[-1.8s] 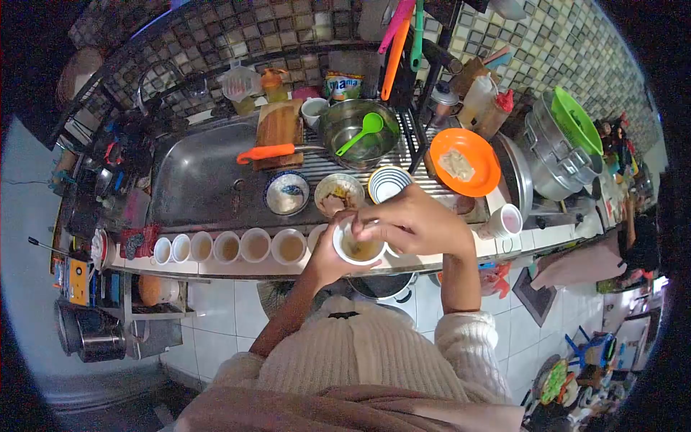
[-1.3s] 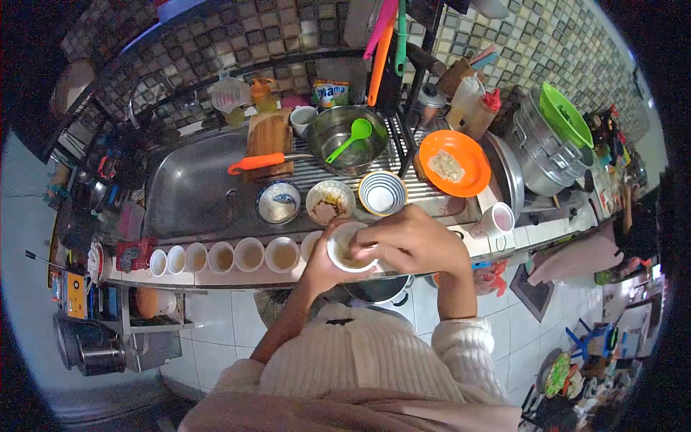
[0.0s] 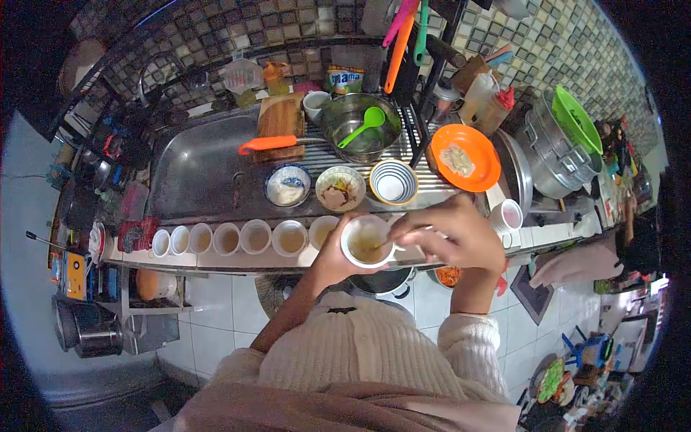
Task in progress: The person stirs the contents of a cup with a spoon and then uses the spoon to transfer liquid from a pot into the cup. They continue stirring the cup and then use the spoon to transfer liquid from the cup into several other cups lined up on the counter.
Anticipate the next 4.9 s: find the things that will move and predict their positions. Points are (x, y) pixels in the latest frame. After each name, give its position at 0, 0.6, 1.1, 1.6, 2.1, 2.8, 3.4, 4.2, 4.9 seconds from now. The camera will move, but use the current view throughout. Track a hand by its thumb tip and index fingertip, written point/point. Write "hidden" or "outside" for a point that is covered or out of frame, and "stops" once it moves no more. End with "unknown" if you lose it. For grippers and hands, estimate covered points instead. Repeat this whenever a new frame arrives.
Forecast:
white plastic cup of yellowish liquid: (368, 242) (373, 247) (375, 248) (372, 238) (372, 236) (380, 221) (380, 209) (380, 196) (376, 195)
long metal spoon: (388, 242) (394, 260) (393, 242) (393, 220) (388, 218) (419, 200) (419, 192) (416, 161) (403, 162)
left hand: (387, 273)/(371, 216) (388, 270)/(374, 220) (389, 270)/(376, 221) (389, 266)/(375, 213) (388, 264)/(374, 209) (398, 249)/(380, 197) (397, 235)/(381, 182) (396, 221)/(380, 172) (391, 218)/(376, 174)
right hand: (408, 240)/(403, 241) (423, 273)/(420, 265) (405, 249)/(398, 239) (400, 222)/(396, 212) (389, 220)/(391, 214) (431, 201)/(425, 196) (427, 194)/(417, 176) (426, 162)/(422, 157) (409, 160)/(408, 160)

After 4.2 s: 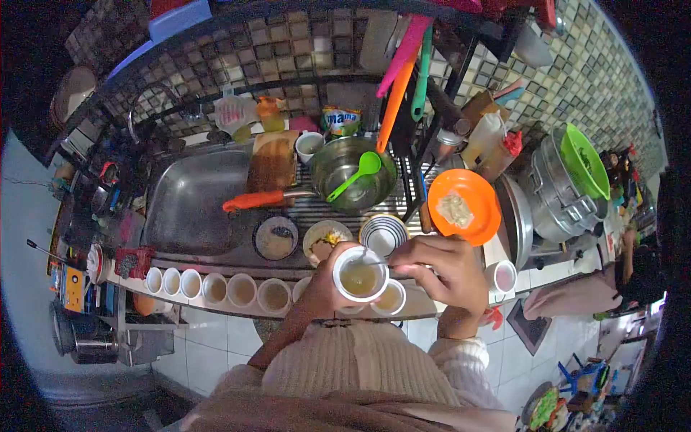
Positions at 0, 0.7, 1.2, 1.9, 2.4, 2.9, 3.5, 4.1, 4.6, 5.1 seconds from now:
long metal spoon: (393, 265) (381, 258) (376, 253) (368, 263) (367, 283) (376, 259) (377, 264) (366, 269) (371, 280) (403, 270)
right hand: (403, 267)/(401, 259) (387, 259)/(387, 253) (378, 248)/(381, 245) (370, 272)/(368, 261) (371, 288)/(370, 279) (372, 263)/(371, 249) (376, 274)/(373, 260) (366, 271)/(369, 264) (374, 278)/(372, 267) (436, 283)/(424, 279)

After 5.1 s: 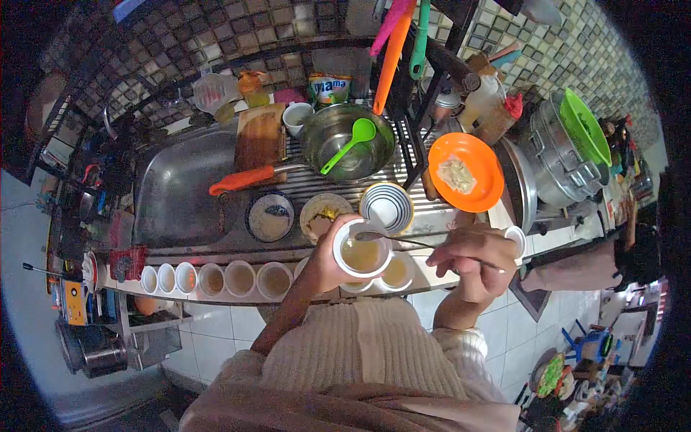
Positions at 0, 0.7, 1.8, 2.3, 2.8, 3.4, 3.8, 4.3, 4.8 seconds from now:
white plastic cup of yellowish liquid: (362, 248) (356, 244) (362, 254) (357, 252) (360, 256) (361, 259) (358, 256) (351, 249) (347, 254)
long metal spoon: (423, 244) (411, 229) (371, 259) (383, 251) (390, 265) (380, 247) (390, 247) (374, 264) (395, 243)
left hand: (379, 276)/(365, 221) (375, 270)/(358, 218) (381, 280)/(368, 225) (377, 284)/(362, 225) (376, 288)/(367, 227) (374, 288)/(364, 229) (376, 287)/(364, 230) (367, 278)/(350, 220) (365, 281)/(347, 223)
right hand: (466, 258)/(445, 253) (456, 204)/(441, 214) (372, 274)/(370, 260) (382, 252)/(379, 244) (391, 265)/(383, 252) (372, 249)/(389, 247) (393, 238)/(402, 234) (370, 255)/(388, 245) (453, 207)/(454, 212)

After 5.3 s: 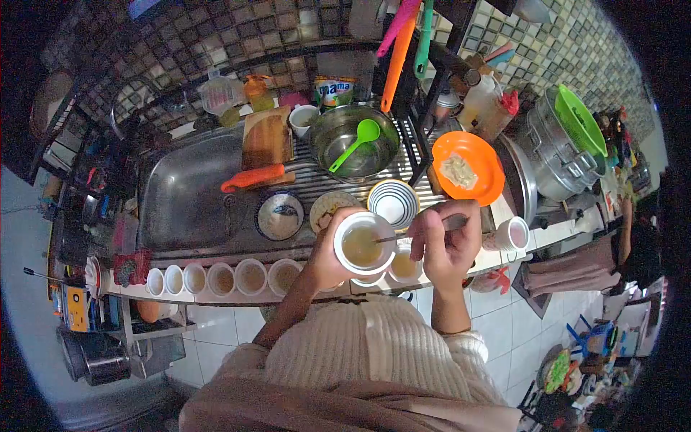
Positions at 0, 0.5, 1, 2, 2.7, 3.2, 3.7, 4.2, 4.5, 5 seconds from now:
white plastic cup of yellowish liquid: (365, 243) (362, 238) (370, 241) (374, 253) (374, 254) (368, 249) (362, 248) (363, 245) (361, 244) (376, 248)
long metal spoon: (406, 234) (414, 223) (423, 235) (401, 269) (408, 247) (396, 245) (407, 221) (407, 218) (405, 217) (416, 220)
left hand: (382, 269)/(364, 212) (383, 263)/(362, 210) (387, 265)/(370, 213) (387, 275)/(378, 226) (388, 279)/(378, 227) (384, 277)/(378, 224) (381, 281)/(366, 220) (383, 277)/(366, 215) (380, 276)/(363, 216) (392, 279)/(377, 220)
right hand: (424, 212)/(433, 215) (469, 191)/(466, 193) (470, 214)/(473, 216) (398, 271)/(398, 266) (405, 252)/(408, 252) (391, 239)/(394, 239) (472, 221)/(468, 213) (468, 263)/(473, 248) (469, 263)/(482, 260) (420, 219)/(424, 208)

